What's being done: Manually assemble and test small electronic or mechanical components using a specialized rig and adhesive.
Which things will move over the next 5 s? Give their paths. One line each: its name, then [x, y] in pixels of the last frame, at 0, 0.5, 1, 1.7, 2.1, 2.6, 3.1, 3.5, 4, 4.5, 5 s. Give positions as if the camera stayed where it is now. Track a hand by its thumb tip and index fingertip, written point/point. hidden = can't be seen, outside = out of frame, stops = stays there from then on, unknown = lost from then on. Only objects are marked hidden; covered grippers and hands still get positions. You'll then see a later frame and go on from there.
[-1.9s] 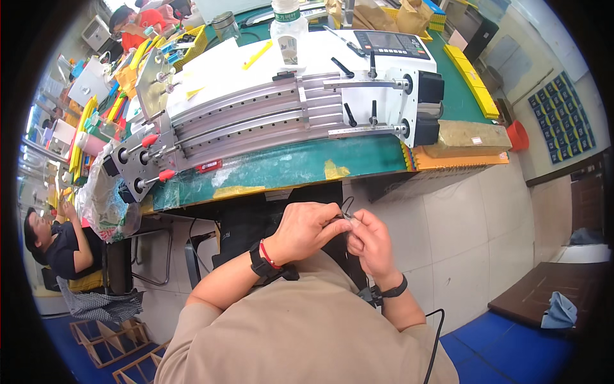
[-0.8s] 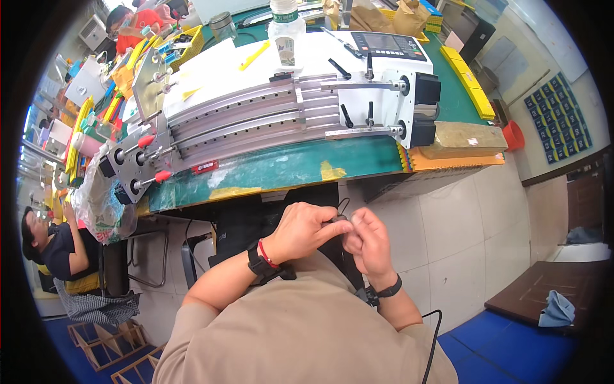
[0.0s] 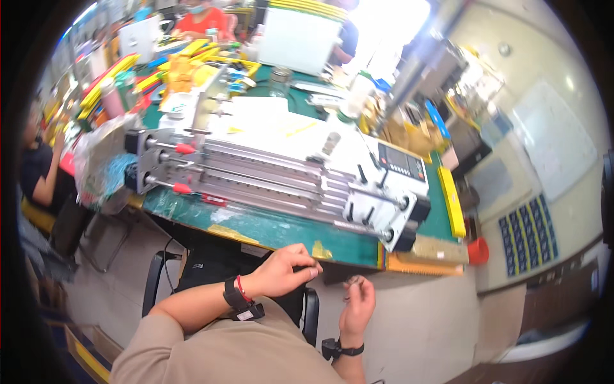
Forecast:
clear glass jar: [279, 84] [279, 84] [279, 84] hidden hidden [248, 13] [240, 236] [324, 290] [362, 300] [341, 371] outside
round metal jar lid: [281, 72] [281, 72] [281, 72] hidden hidden outside [340, 157] [385, 248] [394, 294] [481, 331] [455, 330]
black craft knife: [323, 263] [266, 215] stops
small metal snips: [353, 285] [355, 238] hidden hidden hidden hidden hidden hidden hidden hidden hidden
left hand: [315, 273]/[319, 269] [256, 224]/[265, 222] [242, 272]/[250, 263] [227, 268]/[235, 260] [245, 271]/[249, 266] [218, 260]/[237, 243] [311, 235]/[298, 175] [342, 304]/[361, 263] [344, 315]/[366, 274] [333, 335]/[372, 286] [314, 333]/[331, 318]
right hand: [354, 282]/[356, 280] [349, 245]/[355, 233] [256, 75]/[276, 76] [278, 84]/[298, 71] [288, 85]/[300, 71] outside [281, 182]/[309, 140] [373, 280]/[365, 247] [390, 320]/[394, 282] [472, 355]/[494, 313] [456, 343]/[460, 319]

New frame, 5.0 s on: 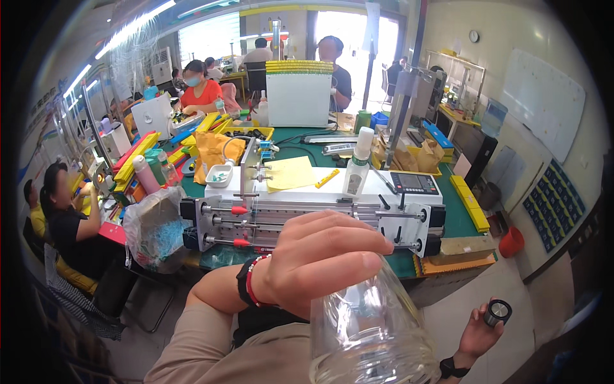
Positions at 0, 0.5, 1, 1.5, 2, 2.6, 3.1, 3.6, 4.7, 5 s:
clear glass jar: [369, 331] [356, 320] [351, 312] [350, 323] [357, 314] [339, 293] [337, 293] [336, 305] [296, 132] [301, 147]
round metal jar lid: [498, 312] [490, 312] [486, 306] [481, 302] [391, 303] [364, 281] [360, 283] [358, 297] [294, 110] [300, 128]
left hand: [376, 294]/[381, 257] [371, 286]/[374, 266] [375, 302]/[364, 260] [360, 296]/[366, 255] [350, 344]/[369, 301] [340, 319]/[345, 277] [336, 320]/[340, 278] [325, 331]/[334, 295] [132, 311]/[162, 335] [134, 283]/[162, 300]
right hand: [501, 322]/[499, 301] [493, 321]/[492, 299] [490, 313]/[488, 295] [486, 314]/[485, 292] [374, 317]/[389, 266] [359, 305]/[364, 257] [360, 312]/[357, 255] [337, 324]/[337, 288] [287, 118]/[305, 113] [292, 137]/[306, 130]

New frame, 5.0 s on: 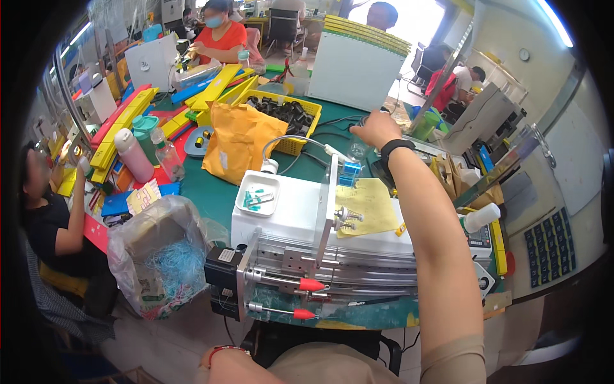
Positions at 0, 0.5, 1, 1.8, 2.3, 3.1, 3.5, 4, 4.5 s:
round metal jar lid: [367, 123] [356, 128] [366, 133] stops
white glue bottle: [483, 217] [483, 217] [483, 217] [483, 217] [479, 207] [374, 272] [370, 269] [375, 269] [390, 276]
right hand: [353, 131]/[371, 125] [347, 132]/[364, 125] [364, 87]/[386, 80] [425, 340]/[425, 335] [471, 199]/[476, 186] [358, 269]/[365, 249] [351, 263]/[364, 242] [357, 263]/[368, 243] [374, 269]/[382, 251]

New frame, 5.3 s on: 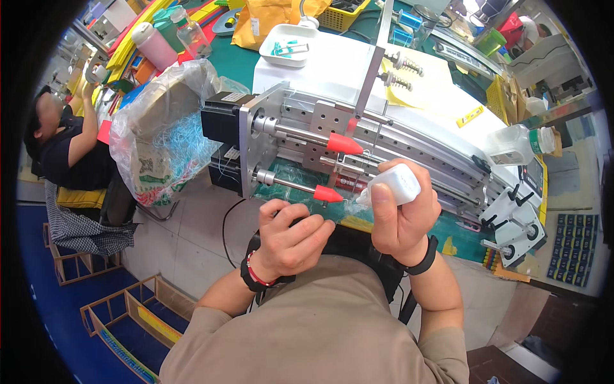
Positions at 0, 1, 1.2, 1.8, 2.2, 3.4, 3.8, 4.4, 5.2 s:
white glue bottle: [391, 187] [596, 152] [558, 130] [560, 139] stops
black craft knife: [418, 210] [418, 210] [418, 210] [404, 211] [402, 278] [436, 278] [448, 270] [439, 215] [411, 214]
left hand: [320, 232]/[328, 225] [330, 229]/[330, 232] [333, 220]/[337, 223] [333, 208]/[352, 200] [329, 198]/[357, 190] [222, 175]/[228, 134] [306, 185]/[342, 173] [353, 159]/[371, 154] [354, 151]/[362, 143]
right hand: [367, 187]/[383, 164] [595, 148]/[593, 145] [558, 127]/[559, 133] [414, 221]/[420, 212] [404, 281]/[395, 274] [430, 280]/[435, 268] [446, 278]/[452, 261] [417, 216]/[425, 199] [387, 209]/[399, 199]

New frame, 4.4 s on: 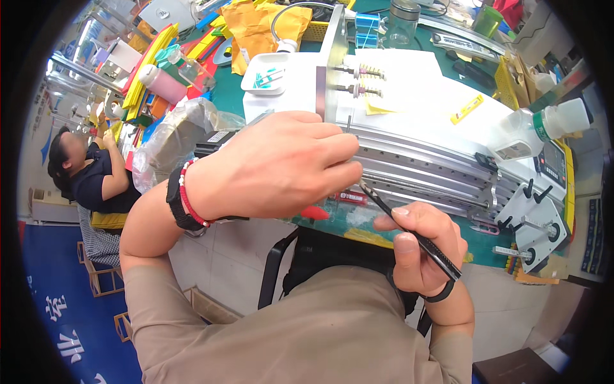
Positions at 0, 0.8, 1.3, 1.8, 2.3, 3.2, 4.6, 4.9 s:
black craft knife: [413, 231] [385, 229] [457, 223] stops
left hand: [326, 180]/[342, 173] [329, 171]/[333, 163] [211, 135]/[177, 84] [344, 256]/[348, 251] [347, 254]/[351, 249] [297, 233]/[331, 230] [470, 310]/[474, 307] [498, 302]/[512, 295]
right hand: [388, 234]/[396, 215] [360, 226]/[366, 217] [461, 247]/[454, 231] [509, 235]/[505, 247] [503, 249]/[497, 252] [427, 245]/[423, 250] [471, 310]/[475, 319] [516, 306]/[516, 307]

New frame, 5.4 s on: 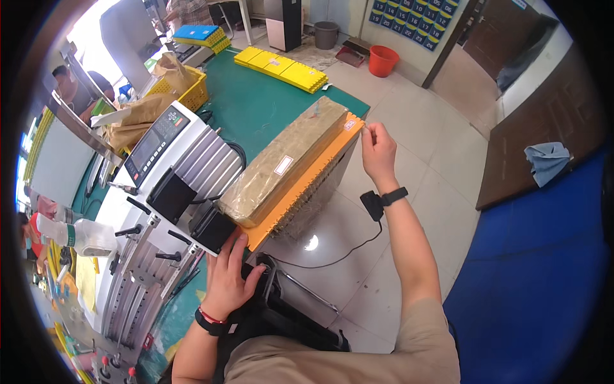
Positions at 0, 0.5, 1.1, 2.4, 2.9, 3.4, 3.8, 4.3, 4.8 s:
thin fishing line: hidden hidden hidden hidden [200, 306] [176, 354] [149, 364] [145, 369] [148, 357]
left hand: [258, 269]/[241, 235] [261, 273]/[241, 235] [265, 272]/[244, 234] [211, 311]/[212, 297] [177, 336]/[187, 336] [163, 376]/[164, 379] [147, 365]/[134, 364] [139, 371]/[128, 368] [148, 368]/[146, 372]
right hand: [363, 130]/[366, 133] [345, 161]/[347, 157] [338, 161]/[340, 158] [214, 244]/[220, 247] [237, 281]/[238, 287] [197, 285]/[196, 291] [159, 363]/[153, 360] [161, 367]/[163, 374] [151, 344]/[151, 339]

